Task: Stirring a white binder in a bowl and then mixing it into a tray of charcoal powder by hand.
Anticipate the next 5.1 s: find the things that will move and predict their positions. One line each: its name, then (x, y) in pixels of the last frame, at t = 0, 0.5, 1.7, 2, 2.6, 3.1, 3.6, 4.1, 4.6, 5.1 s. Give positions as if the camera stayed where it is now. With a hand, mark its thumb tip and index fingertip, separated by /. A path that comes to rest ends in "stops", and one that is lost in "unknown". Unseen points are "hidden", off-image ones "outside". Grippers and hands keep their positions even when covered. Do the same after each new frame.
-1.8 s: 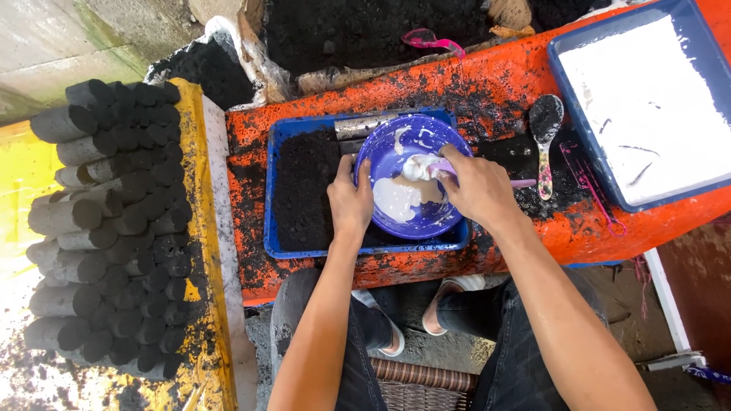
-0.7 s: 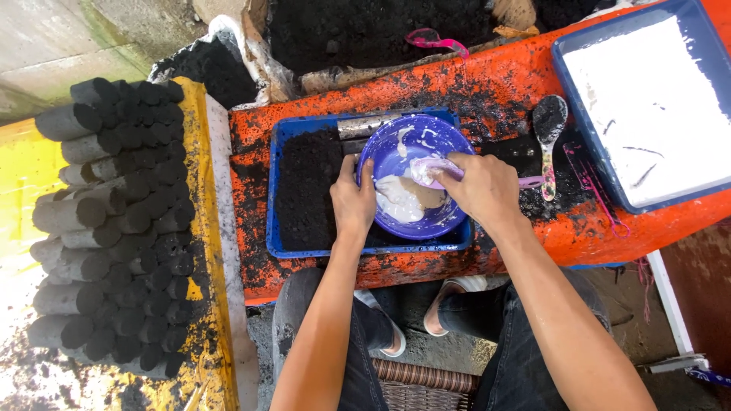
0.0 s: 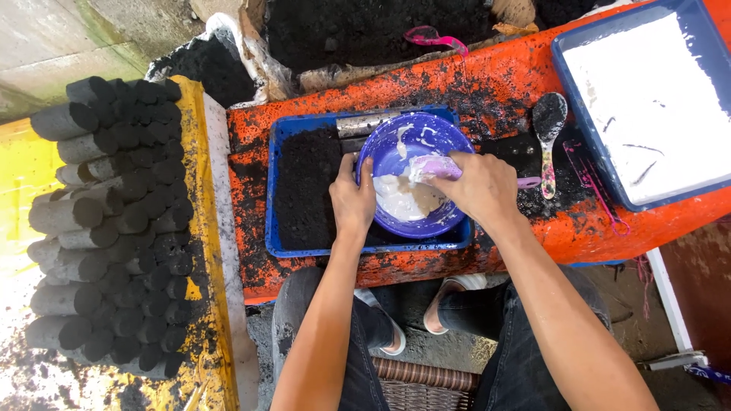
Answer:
lilac plastic rice paddle: (471, 174) (474, 174) (464, 175) (450, 181) (464, 159) (453, 165) (451, 176) (459, 217) (447, 149) (484, 191)
right hand: (435, 180)/(447, 161) (440, 173)/(455, 159) (427, 189)/(447, 154) (436, 194)/(432, 164) (450, 176)/(438, 148) (432, 178)/(433, 177) (425, 186)/(421, 185) (443, 221)/(436, 213) (425, 156)/(412, 153) (455, 201)/(461, 196)

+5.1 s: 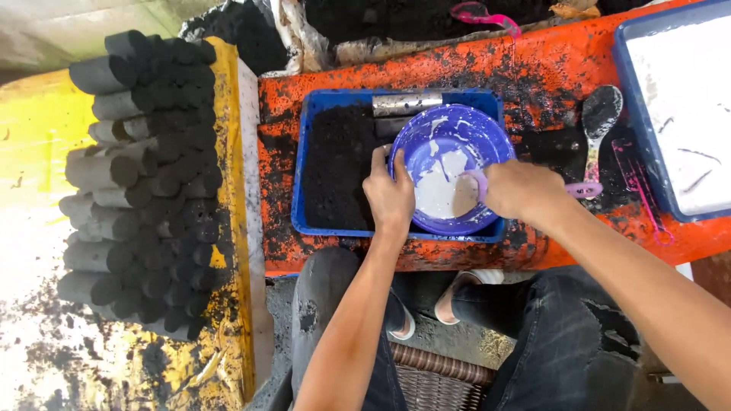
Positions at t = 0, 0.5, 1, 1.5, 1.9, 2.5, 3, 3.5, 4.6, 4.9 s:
lilac plastic rice paddle: (525, 187) (507, 201) (489, 205) (478, 204) (472, 195) (513, 146) (549, 128) (565, 115) (563, 102) (556, 114)
right hand: (493, 195)/(499, 191) (470, 205)/(479, 208) (464, 203)/(467, 206) (460, 205)/(457, 210) (427, 200)/(430, 198) (499, 155)/(484, 128) (526, 128)/(526, 103) (526, 118)/(537, 106) (498, 131)/(522, 111) (514, 120)/(517, 90)

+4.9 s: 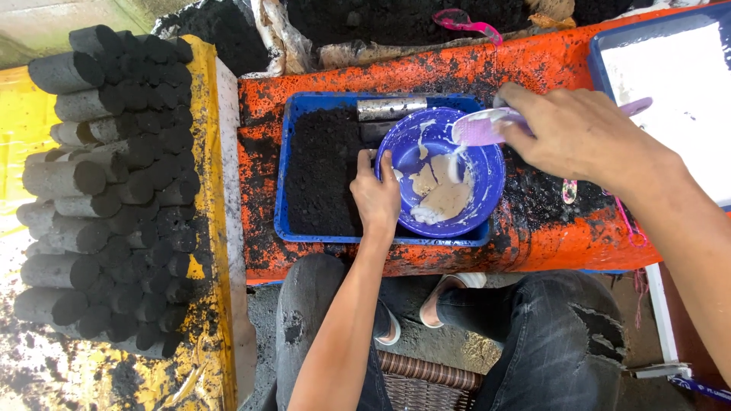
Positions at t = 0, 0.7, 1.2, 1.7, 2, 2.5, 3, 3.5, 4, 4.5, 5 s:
lilac plastic rice paddle: (544, 120) (546, 116) (529, 119) (533, 118) (510, 148) (502, 143) (505, 153) (509, 157) (505, 160) (485, 153) (450, 179)
right hand: (503, 126)/(505, 96) (496, 117)/(513, 113) (495, 126)/(491, 104) (478, 133)/(497, 126) (488, 170)/(472, 147) (472, 164)/(471, 146) (462, 160)/(468, 143) (463, 173)/(471, 151) (461, 169)/(472, 160) (471, 163)/(465, 132) (434, 194)/(438, 196)

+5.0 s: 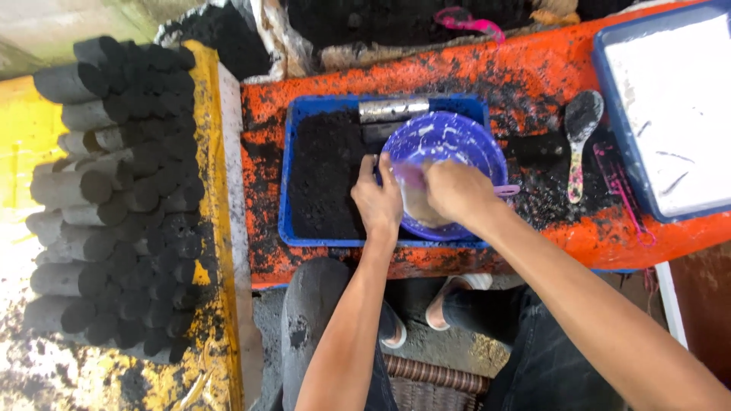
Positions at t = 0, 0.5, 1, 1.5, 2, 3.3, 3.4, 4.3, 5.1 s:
lilac plastic rice paddle: (451, 182) (462, 157) (469, 180) (511, 182) (494, 149) (494, 166) (489, 141) (480, 137) (485, 142)
right hand: (435, 197)/(439, 198) (442, 169)/(447, 175) (447, 196)/(453, 215) (493, 184)/(495, 196) (474, 160)/(479, 174) (477, 178)/(480, 190) (464, 152)/(464, 160) (456, 151)/(461, 161) (463, 152)/(458, 152)

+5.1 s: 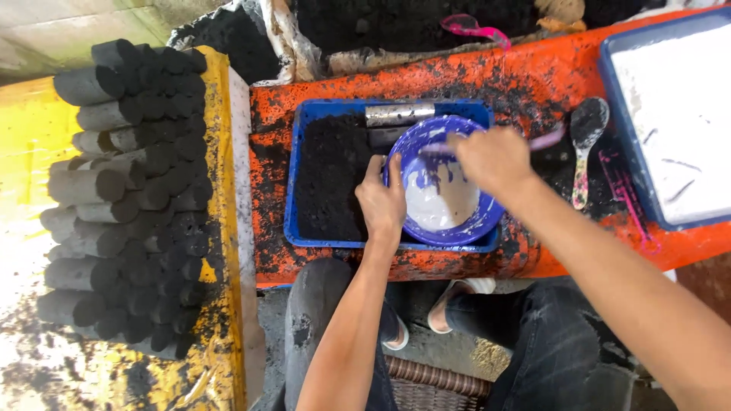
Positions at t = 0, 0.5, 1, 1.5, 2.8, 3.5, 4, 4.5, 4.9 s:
round purple plastic bowl: (447, 179) (447, 182) (446, 182) (446, 182) (448, 182) (449, 183) (445, 186) (423, 139) (490, 138)
lilac plastic rice paddle: (491, 147) (509, 177) (520, 175) (477, 154) (477, 158) (502, 163) (509, 198) (607, 187) (607, 187)
left hand: (401, 156)/(391, 159) (400, 155)/(390, 159) (398, 157)/(391, 160) (394, 155)/(388, 161) (401, 154)/(389, 159) (398, 160)/(389, 163) (400, 158)/(392, 164) (359, 145)/(356, 151) (434, 147)/(418, 146)
right hand: (468, 156)/(464, 156) (487, 192)/(491, 203) (496, 182)/(499, 195) (455, 165)/(459, 172) (458, 175)/(465, 185) (471, 172)/(474, 175) (489, 197)/(491, 210) (542, 241)/(549, 237) (538, 208)/(522, 209)

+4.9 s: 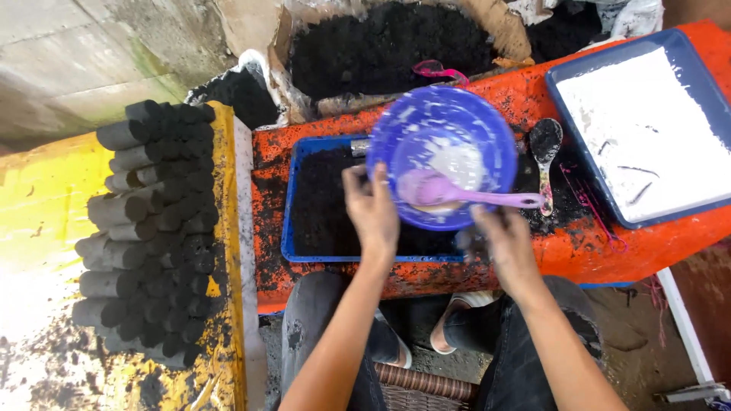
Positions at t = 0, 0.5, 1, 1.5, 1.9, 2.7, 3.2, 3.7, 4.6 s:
round purple plastic bowl: (442, 158) (552, 161) (545, 169) stops
shiny metal tube: (368, 147) (368, 147) (368, 147) (368, 147) (368, 147) (375, 124) (391, 145) (414, 124) (401, 120)
charcoal-coated plunger rod: (378, 166) (378, 166) (378, 166) (389, 166) (415, 146) (428, 130) (411, 149) (419, 116) (414, 108)
left hand: (386, 166)/(375, 167) (353, 199)/(348, 185) (371, 204)/(364, 186) (364, 194)/(356, 175) (368, 194)/(360, 177) (378, 147)/(358, 141) (401, 176)/(387, 164) (360, 178)/(355, 157) (296, 169)/(288, 170)
right hand: (473, 207)/(467, 212) (579, 197)/(583, 185) (529, 202)/(533, 217) (409, 174)/(402, 151) (431, 163)/(431, 141) (433, 146)/(430, 152) (385, 164)/(399, 148) (419, 129)/(416, 108) (331, 181)/(357, 166)

